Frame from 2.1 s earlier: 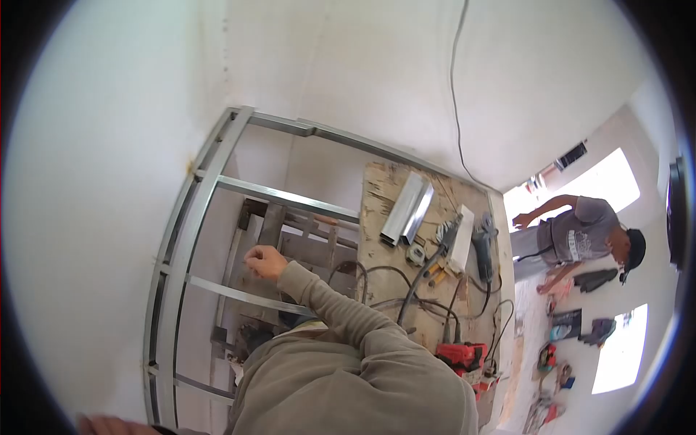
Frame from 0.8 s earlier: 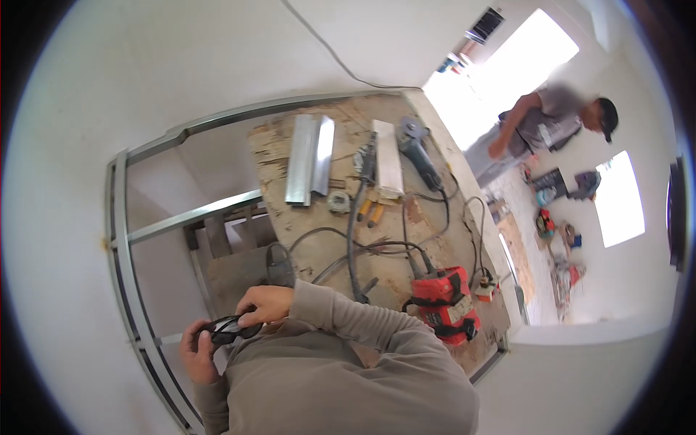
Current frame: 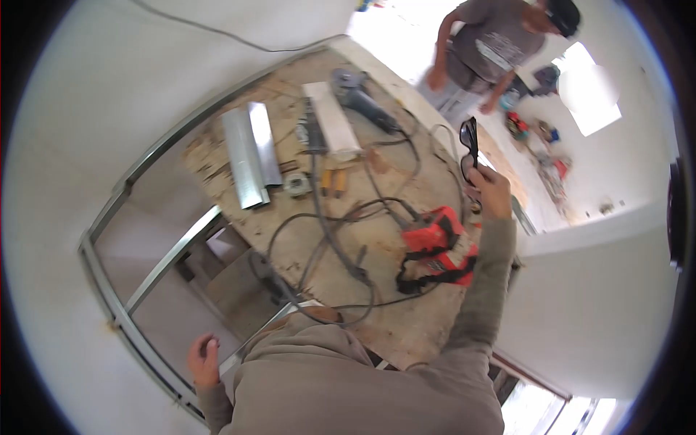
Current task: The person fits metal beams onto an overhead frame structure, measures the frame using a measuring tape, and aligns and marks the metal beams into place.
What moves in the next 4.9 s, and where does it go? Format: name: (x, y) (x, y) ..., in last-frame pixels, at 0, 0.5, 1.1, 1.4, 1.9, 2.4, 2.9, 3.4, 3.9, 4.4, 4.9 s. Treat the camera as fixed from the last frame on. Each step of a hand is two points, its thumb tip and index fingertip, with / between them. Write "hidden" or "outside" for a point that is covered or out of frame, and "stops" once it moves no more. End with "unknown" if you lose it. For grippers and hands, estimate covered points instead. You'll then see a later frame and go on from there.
black safety glasses: (469, 150) (288, 115) (288, 125) (278, 129) (278, 129) (276, 126) (333, 103) (336, 82) (353, 98) (348, 106) (329, 110)
left hand: (214, 342)/(214, 336) (227, 361)/(224, 353) (220, 362)/(217, 354) (226, 375)/(222, 368) (258, 423)/(253, 418) (274, 419)/(272, 415) (266, 417)/(262, 413) (273, 418)/(269, 413) (264, 417)/(261, 413) (270, 410)/(266, 405) (274, 412)/(271, 407)
right hand: (470, 169)/(466, 165) (287, 135)/(292, 129) (276, 146)/(280, 138) (256, 161)/(269, 148) (269, 150)/(274, 142) (282, 145)/(285, 143) (330, 122)/(335, 123) (339, 105)/(338, 107) (362, 120)/(362, 116) (361, 118)/(362, 115) (331, 129)/(339, 126)

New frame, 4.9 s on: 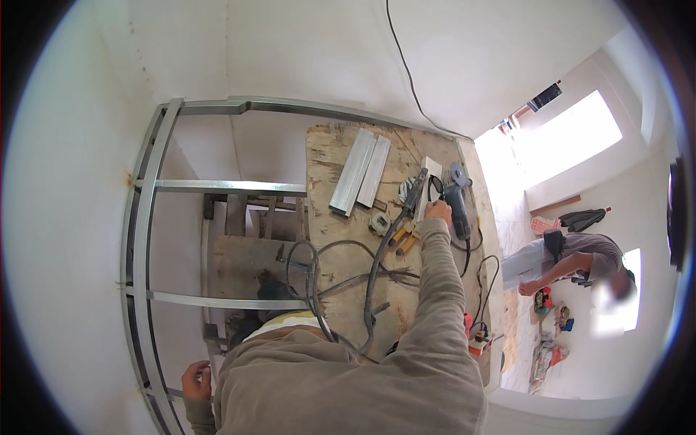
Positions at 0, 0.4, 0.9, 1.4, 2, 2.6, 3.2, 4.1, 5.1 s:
left hand: (207, 369)/(206, 364) (203, 371)/(203, 366) (209, 367)/(210, 361) (193, 328)/(194, 322) (202, 325)/(204, 320) (222, 343)/(223, 336) (208, 327)/(207, 326) (197, 412)/(194, 407) (172, 406)/(174, 402)
right hand: (429, 203)/(434, 205) (410, 198)/(420, 201) (401, 204)/(409, 211) (401, 232)/(405, 231) (421, 246)/(421, 239) (398, 238)/(411, 239) (453, 250)/(462, 254) (168, 252)/(176, 245) (150, 257)/(157, 257)

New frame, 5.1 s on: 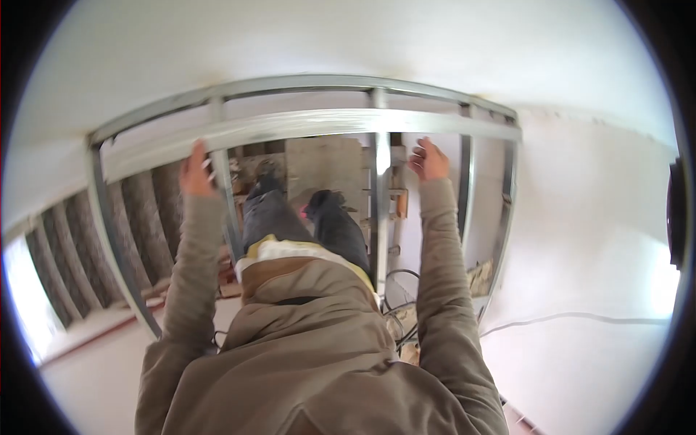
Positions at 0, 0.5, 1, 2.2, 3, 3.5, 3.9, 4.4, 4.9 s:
long metal beam: (378, 121) (350, 115) (355, 114) (345, 114) (360, 115) (364, 117) (364, 117) (364, 118) (344, 115)
left hand: (199, 146)/(199, 142) (182, 142)/(183, 142) (197, 141)/(202, 138) (176, 150)/(173, 142) (188, 145)/(189, 144) (191, 146)/(185, 147) (192, 147)/(186, 148) (191, 146)/(187, 146) (179, 145)/(186, 142)
right hand: (428, 139)/(419, 142) (490, 144)/(481, 143) (486, 132)/(476, 134) (482, 131)/(470, 136) (485, 130)/(478, 132) (487, 130)/(479, 131) (487, 130)/(480, 131) (486, 131)/(479, 132) (482, 131)/(473, 134)

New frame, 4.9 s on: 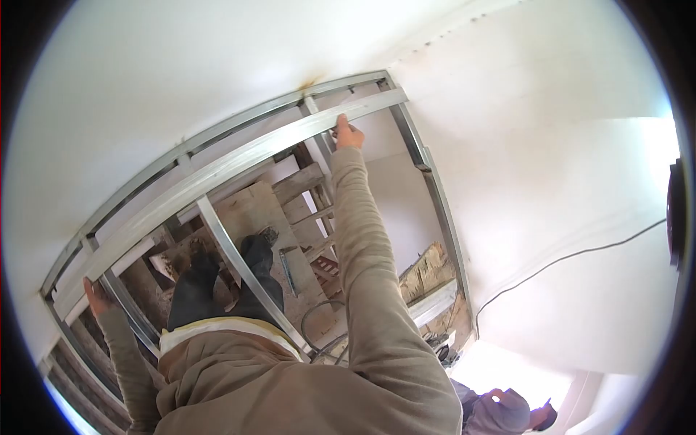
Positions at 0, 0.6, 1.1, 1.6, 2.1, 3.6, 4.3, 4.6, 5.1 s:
long metal beam: (196, 185) (196, 185) (196, 185) (195, 185) (197, 186) (201, 183) (218, 179) (202, 183) (226, 175)
left hand: (86, 280)/(94, 272) (86, 286)/(92, 274) (84, 283)/(90, 273) (87, 285)/(88, 276) (94, 287)/(88, 277) (84, 284)/(89, 281) (98, 299)/(97, 300) (196, 203)/(197, 194) (290, 137)/(292, 133)
right hand: (340, 116)/(336, 124) (341, 115)/(338, 124) (341, 116)/(337, 124) (341, 116)/(337, 123) (342, 114)/(335, 124) (353, 109)/(349, 112) (346, 116)/(341, 117) (342, 114)/(339, 122) (344, 116)/(339, 125)

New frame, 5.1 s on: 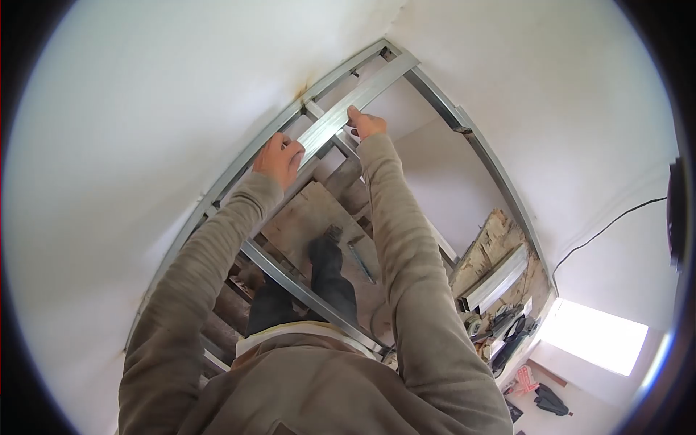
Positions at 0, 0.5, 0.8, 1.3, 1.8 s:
long metal beam: (252, 213) (242, 216) (233, 229) (247, 200) (228, 212)
right hand: (351, 109)/(351, 118) (344, 195)/(346, 195) (351, 306)/(351, 302) (382, 336)/(382, 327) (403, 386)/(406, 383)

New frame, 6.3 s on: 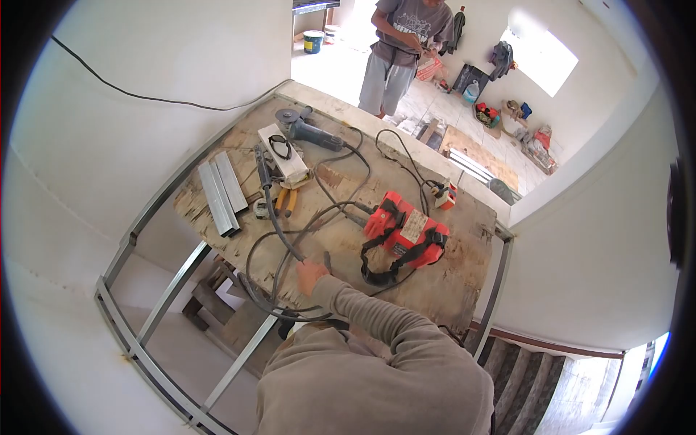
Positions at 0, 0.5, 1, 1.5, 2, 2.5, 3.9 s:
tape measure: (262, 209) (262, 209) (245, 255) (227, 314) (213, 377) outside outside

